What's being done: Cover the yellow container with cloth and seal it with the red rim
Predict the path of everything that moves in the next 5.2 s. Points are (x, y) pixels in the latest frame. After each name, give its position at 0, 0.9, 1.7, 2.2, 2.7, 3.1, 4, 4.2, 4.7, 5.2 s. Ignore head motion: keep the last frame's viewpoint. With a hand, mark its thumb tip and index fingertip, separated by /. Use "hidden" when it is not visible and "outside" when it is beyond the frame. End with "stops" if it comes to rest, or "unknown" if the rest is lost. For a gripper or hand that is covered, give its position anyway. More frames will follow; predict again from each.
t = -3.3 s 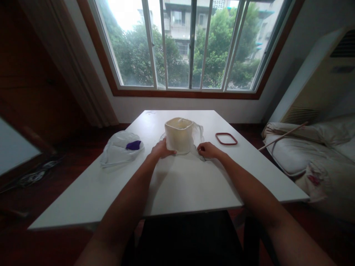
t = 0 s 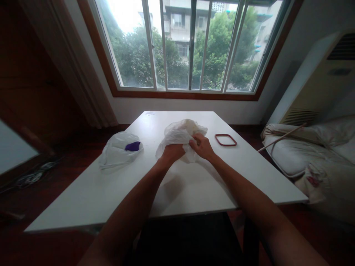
yellow plastic container: (184, 136) hidden (184, 136) (187, 136) (187, 137) (186, 137) (187, 136) (187, 135) (188, 136) (188, 143)
thin white plastic bag: (181, 137) (184, 141) (195, 137) (202, 140) (201, 140) (197, 141) (196, 140) (195, 140) (196, 139) (196, 143)
right hand: (189, 140)/(189, 138) (199, 141)/(198, 128) (200, 140)/(202, 129) (217, 130)/(216, 131) (218, 129)/(217, 123) (201, 146)/(202, 136) (195, 155)/(203, 128) (197, 149)/(200, 131) (203, 145)/(201, 136) (204, 144)/(199, 139)

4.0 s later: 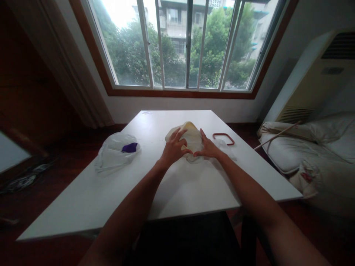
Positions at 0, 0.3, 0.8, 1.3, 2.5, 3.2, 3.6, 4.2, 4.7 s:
yellow plastic container: (185, 137) (185, 136) (186, 137) (186, 144) (180, 136) (162, 134) (159, 131) stops
thin white plastic bag: (194, 140) (193, 140) (194, 140) (194, 143) hidden (204, 140) (200, 141) (199, 140) (191, 141)
left hand: (192, 152)/(186, 147) (192, 152)/(185, 146) (193, 156)/(190, 141) (186, 161)/(183, 128) (186, 147)/(173, 126) (171, 134)/(152, 127) (165, 136)/(148, 131) (186, 141)/(184, 146) (192, 152)/(187, 149)
right hand: (193, 155)/(201, 128) (195, 149)/(198, 131) (201, 145)/(199, 136) (202, 144)/(196, 139) unknown

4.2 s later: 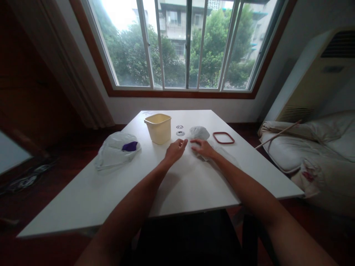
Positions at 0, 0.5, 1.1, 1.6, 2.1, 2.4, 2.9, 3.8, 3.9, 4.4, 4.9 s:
thin white plastic bag: (199, 138) (191, 139) (191, 144) (192, 148) (191, 150) (191, 152) (189, 150) (189, 148) (190, 148) stops
left hand: (186, 139)/(184, 143) (192, 150)/(187, 147) (180, 139)/(179, 136) (195, 146)/(191, 141) (193, 144)/(189, 136) (190, 144)/(188, 143) (172, 137)/(175, 135) (193, 159)/(195, 149) (192, 159)/(197, 151) (172, 145)/(178, 143) (178, 136)/(178, 135)
right hand: (193, 147)/(190, 141) (191, 152)/(189, 149) (199, 144)/(199, 137) (194, 147)/(197, 149) (191, 149)/(188, 146) (191, 152)/(186, 148) (196, 144)/(196, 145) (193, 155)/(189, 150) (193, 155)/(190, 150) (207, 141)/(212, 134) (199, 139)/(198, 135)

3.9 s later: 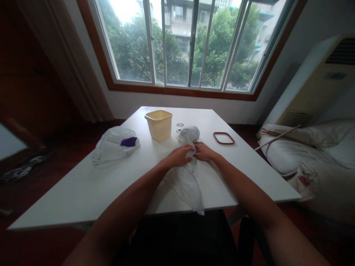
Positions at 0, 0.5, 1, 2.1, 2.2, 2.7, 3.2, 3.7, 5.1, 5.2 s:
thin white plastic bag: (189, 147) (191, 143) (190, 144) (190, 140) (190, 139) (191, 139) (189, 139) (189, 138) (191, 143) (190, 143)
left hand: (191, 159)/(196, 151) (172, 144)/(178, 142) (178, 134)/(178, 133) (170, 150)/(173, 146) (166, 148)/(169, 145) (184, 151)/(182, 135) (182, 150)/(180, 142) (179, 148)/(177, 152) (188, 158)/(187, 151) (188, 155)/(184, 152)
right hand: (192, 155)/(189, 149) (207, 141)/(212, 135) (199, 138)/(198, 134) (216, 139)/(212, 137) (217, 140)/(214, 139) (205, 135)/(203, 134) (193, 150)/(197, 144) (197, 145)/(199, 143) (191, 153)/(188, 151) (193, 150)/(188, 147)

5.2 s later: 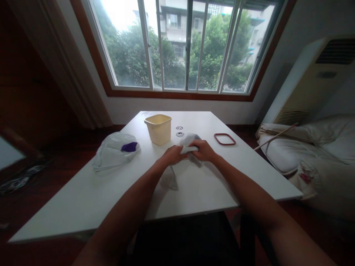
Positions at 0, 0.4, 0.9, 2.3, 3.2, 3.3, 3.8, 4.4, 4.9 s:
thin white plastic bag: (190, 146) (191, 145) (182, 143) (190, 143) stops
left hand: (188, 157)/(184, 154) (181, 150)/(184, 149) (184, 151)/(189, 150) (191, 150)/(196, 144) (192, 151)/(191, 150) (191, 149)/(191, 147) (191, 147)/(189, 144) (191, 148)/(187, 153) (190, 145)/(187, 150)
right hand: (194, 152)/(189, 150) (190, 153)/(185, 149) (190, 153)/(186, 149) (197, 144)/(195, 148) (195, 150)/(191, 149) (195, 150)/(192, 149) (192, 152)/(191, 146) (192, 149)/(191, 143) (193, 143)/(193, 140)

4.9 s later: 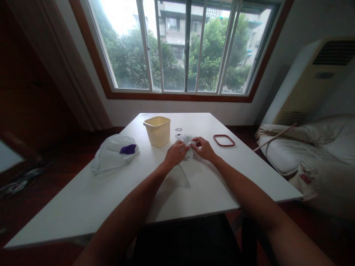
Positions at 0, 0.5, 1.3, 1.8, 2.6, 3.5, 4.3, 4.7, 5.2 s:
left hand: (189, 147)/(186, 152) (188, 144)/(186, 152) (185, 144)/(183, 149) (186, 146)/(184, 148) (176, 145)/(175, 145) (183, 154)/(191, 148) (190, 151)/(189, 144) (185, 144)/(185, 145) (192, 145)/(192, 138)
right hand: (192, 145)/(192, 141) (187, 152)/(194, 157) (196, 141)/(200, 147) (206, 134)/(209, 140) (213, 131)/(213, 136) (196, 152)/(187, 144) (195, 145)/(194, 141) (189, 152)/(188, 143) (190, 152)/(189, 150)

